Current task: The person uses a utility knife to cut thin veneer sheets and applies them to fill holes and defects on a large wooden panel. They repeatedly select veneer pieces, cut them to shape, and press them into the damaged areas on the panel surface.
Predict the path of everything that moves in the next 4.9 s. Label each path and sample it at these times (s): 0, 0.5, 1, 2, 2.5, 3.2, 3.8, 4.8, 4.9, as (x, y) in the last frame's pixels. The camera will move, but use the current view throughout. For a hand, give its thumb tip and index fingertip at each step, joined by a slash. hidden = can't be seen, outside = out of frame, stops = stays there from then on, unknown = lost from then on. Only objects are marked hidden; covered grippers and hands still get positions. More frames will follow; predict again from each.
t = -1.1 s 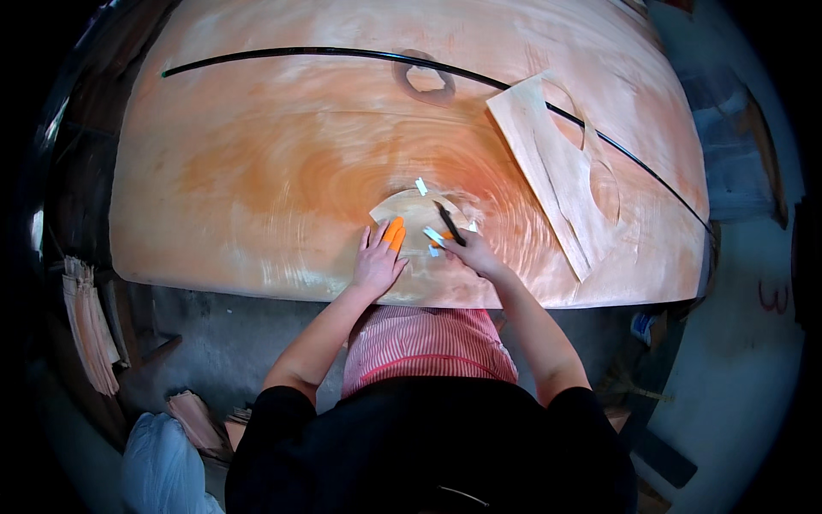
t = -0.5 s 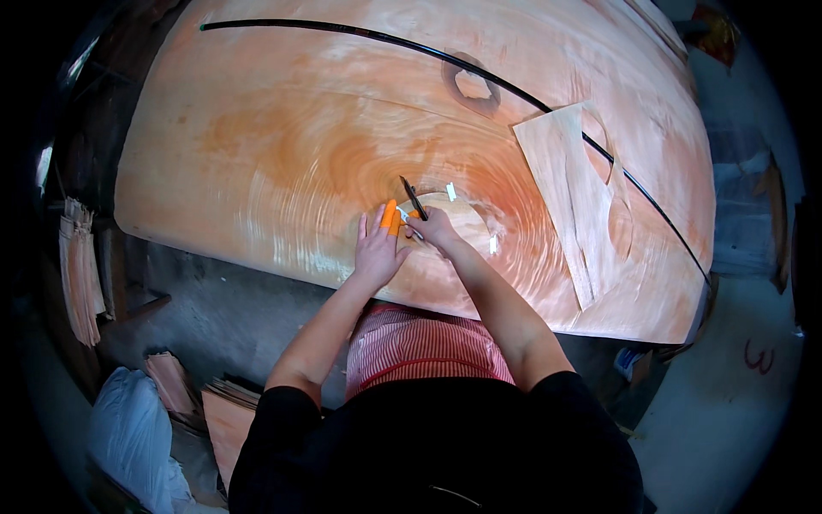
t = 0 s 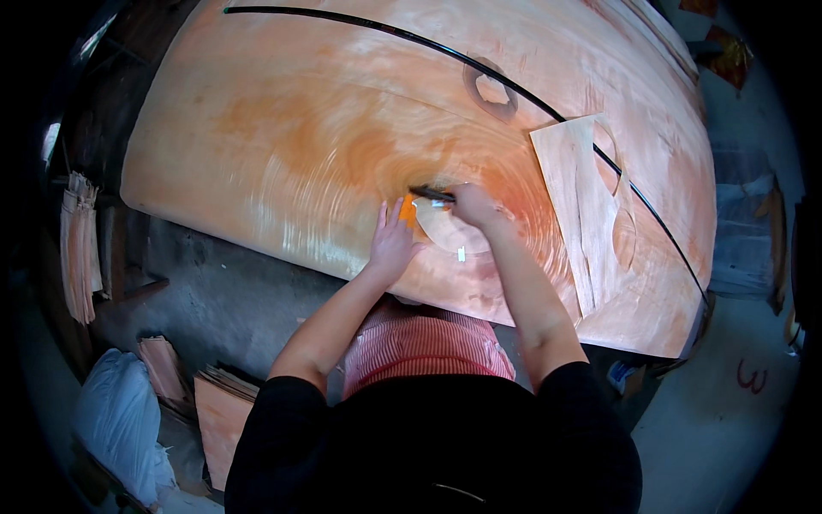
black utility knife: (433, 194) (477, 353) (518, 376) (528, 385) (503, 436) (527, 375) (539, 342) (607, 375) (607, 384)
large veneer sheet: (437, 141) (437, 141) (463, 146) (500, 140) (480, 200) (541, 137) stops
veneer offcut with oval cutouts: (582, 208) (582, 208) (582, 208) (582, 208) (582, 208) (582, 208) (582, 208) (574, 311) (567, 316)
long black rod: (514, 86) (514, 86) (514, 86) (514, 86) (514, 86) (514, 86) (504, 274) (570, 202) (570, 202)
left hand: (423, 246)/(409, 213) (342, 286)/(347, 293) (299, 275)/(314, 268) (280, 279)/(288, 269) (296, 375)/(302, 369) (379, 338)/(382, 337) (482, 250)/(496, 233) (576, 340)/(599, 315) (566, 339)/(587, 319)
right hand: (445, 206)/(449, 204) (470, 374)/(478, 374) (514, 367)/(508, 367) (557, 370)/(549, 377) (510, 424)/(507, 429) (535, 372)/(531, 362) (548, 331)/(543, 327) (605, 367)/(599, 372) (604, 375)/(596, 379)

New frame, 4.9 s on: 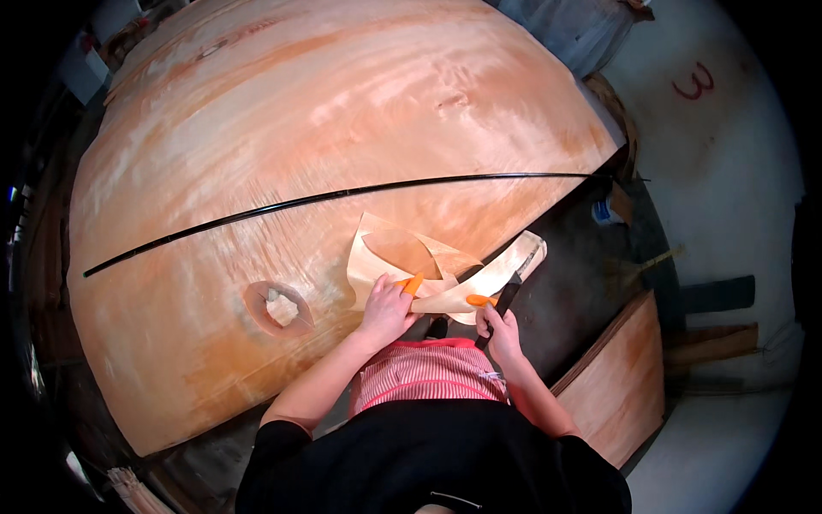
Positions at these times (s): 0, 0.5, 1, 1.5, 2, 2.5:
black utility knife: (501, 306) (500, 305) (531, 259) (527, 192) (531, 130) (559, 161)
veneer offcut with oval cutouts: (434, 279) (447, 307) (448, 281) (475, 233) (526, 172) (559, 142)
long black rod: (353, 191) (353, 191) (353, 191) (475, 206) (552, 71) (552, 71)
left hand: (418, 314)/(416, 282) (406, 333)/(400, 328) (374, 312)/(365, 312) (377, 271)/(371, 278) (451, 198)/(445, 206) (518, 198)/(515, 200)
right hand: (488, 303)/(484, 313) (487, 317)/(477, 313) (528, 248)/(523, 246) (522, 188)/(516, 186) (539, 141)/(538, 143) (567, 167)/(569, 169)

